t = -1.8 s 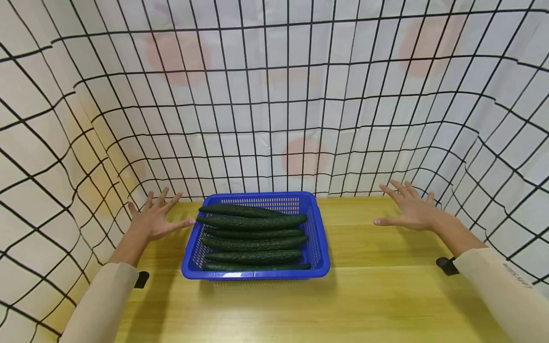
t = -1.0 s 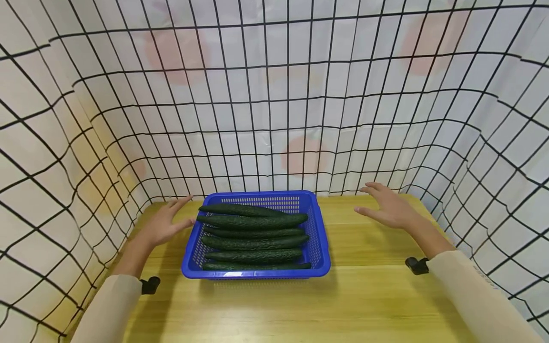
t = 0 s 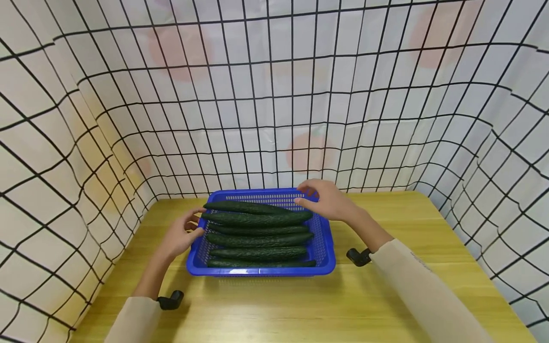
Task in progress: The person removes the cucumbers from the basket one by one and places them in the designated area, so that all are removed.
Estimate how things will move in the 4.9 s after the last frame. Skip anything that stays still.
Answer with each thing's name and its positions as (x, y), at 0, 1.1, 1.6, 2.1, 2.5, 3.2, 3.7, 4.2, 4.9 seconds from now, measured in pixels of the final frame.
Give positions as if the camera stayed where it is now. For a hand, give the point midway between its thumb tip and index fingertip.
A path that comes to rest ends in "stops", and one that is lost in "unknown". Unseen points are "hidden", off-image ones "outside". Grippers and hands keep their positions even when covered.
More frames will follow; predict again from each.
long dark green cucumber: (256, 219) (256, 219) (256, 219) (255, 221) (254, 221) (254, 211) (283, 196) (329, 193) (375, 198)
right hand: (299, 195) (269, 203) (265, 213) (263, 222) (263, 221) (264, 211) (293, 198) (333, 193) (373, 198)

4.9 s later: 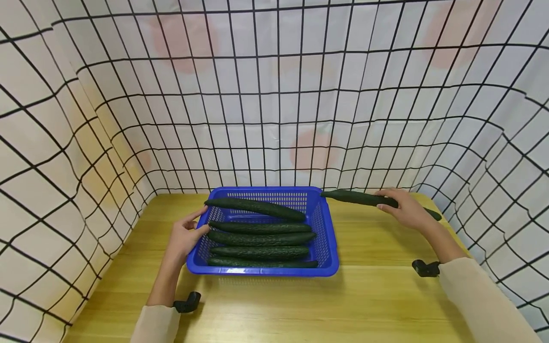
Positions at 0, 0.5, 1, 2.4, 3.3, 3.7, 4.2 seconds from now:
long dark green cucumber: (381, 200) (382, 208) (381, 211) stops
right hand: (378, 199) (380, 207) (375, 210) (363, 197) (299, 181) (278, 185) (268, 194)

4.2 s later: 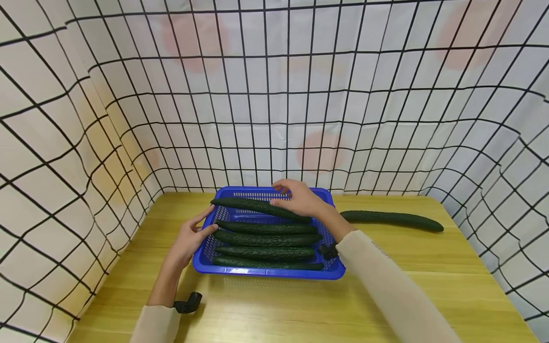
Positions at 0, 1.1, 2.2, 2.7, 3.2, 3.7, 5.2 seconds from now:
long dark green cucumber: (262, 207) (263, 209) (264, 200) (269, 194) (287, 190) (322, 194) (393, 220)
right hand: (275, 194) (273, 211) (269, 200) (274, 193) (294, 190) (328, 194) (393, 219)

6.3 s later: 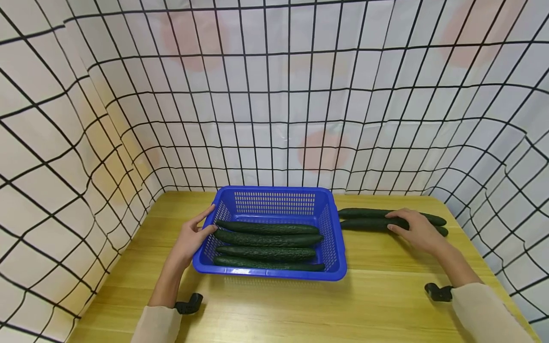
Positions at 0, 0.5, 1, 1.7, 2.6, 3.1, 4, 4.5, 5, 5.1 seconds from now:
long dark green cucumber: (267, 229) (267, 229) (267, 229) (267, 229) (267, 229) (267, 229) (267, 230) (267, 230) (269, 219) (268, 215)
right hand: (389, 221) (384, 214) (362, 202) (316, 190) (281, 197) (274, 210) (278, 229) (277, 230) (276, 217) (276, 215)

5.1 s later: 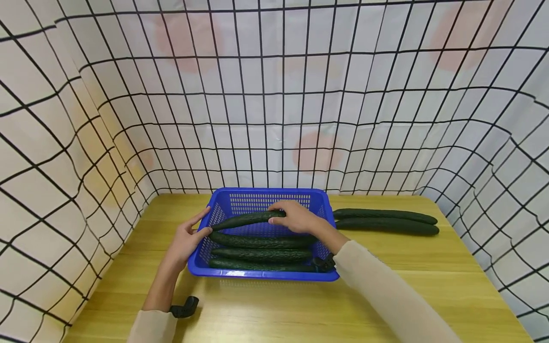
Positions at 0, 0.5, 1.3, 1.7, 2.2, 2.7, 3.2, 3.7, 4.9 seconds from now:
long dark green cucumber: (263, 216) (268, 203) (301, 199) (322, 198) (351, 202) (378, 208) (392, 221) (389, 230) (391, 234)
right hand: (272, 216) (276, 202) (311, 196) (332, 197) (360, 202) (386, 207) (399, 219) (393, 229) (385, 227)

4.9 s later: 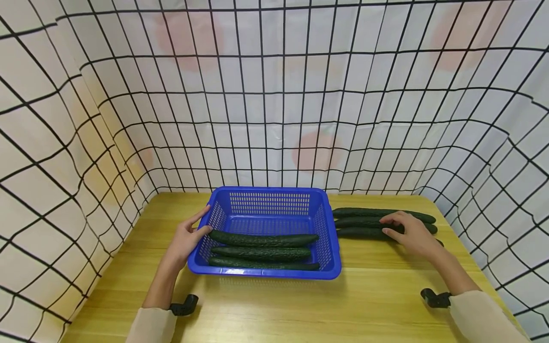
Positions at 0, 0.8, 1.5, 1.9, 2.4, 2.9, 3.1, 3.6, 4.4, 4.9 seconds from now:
long dark green cucumber: (263, 241) (263, 241) (263, 241) (263, 241) (263, 241) (263, 242) (263, 242) (263, 242) (266, 222) (268, 219)
right hand: (384, 226) (348, 210) (303, 214) (287, 222) (279, 232) (277, 241) (278, 242) (279, 241) (280, 223) (281, 218)

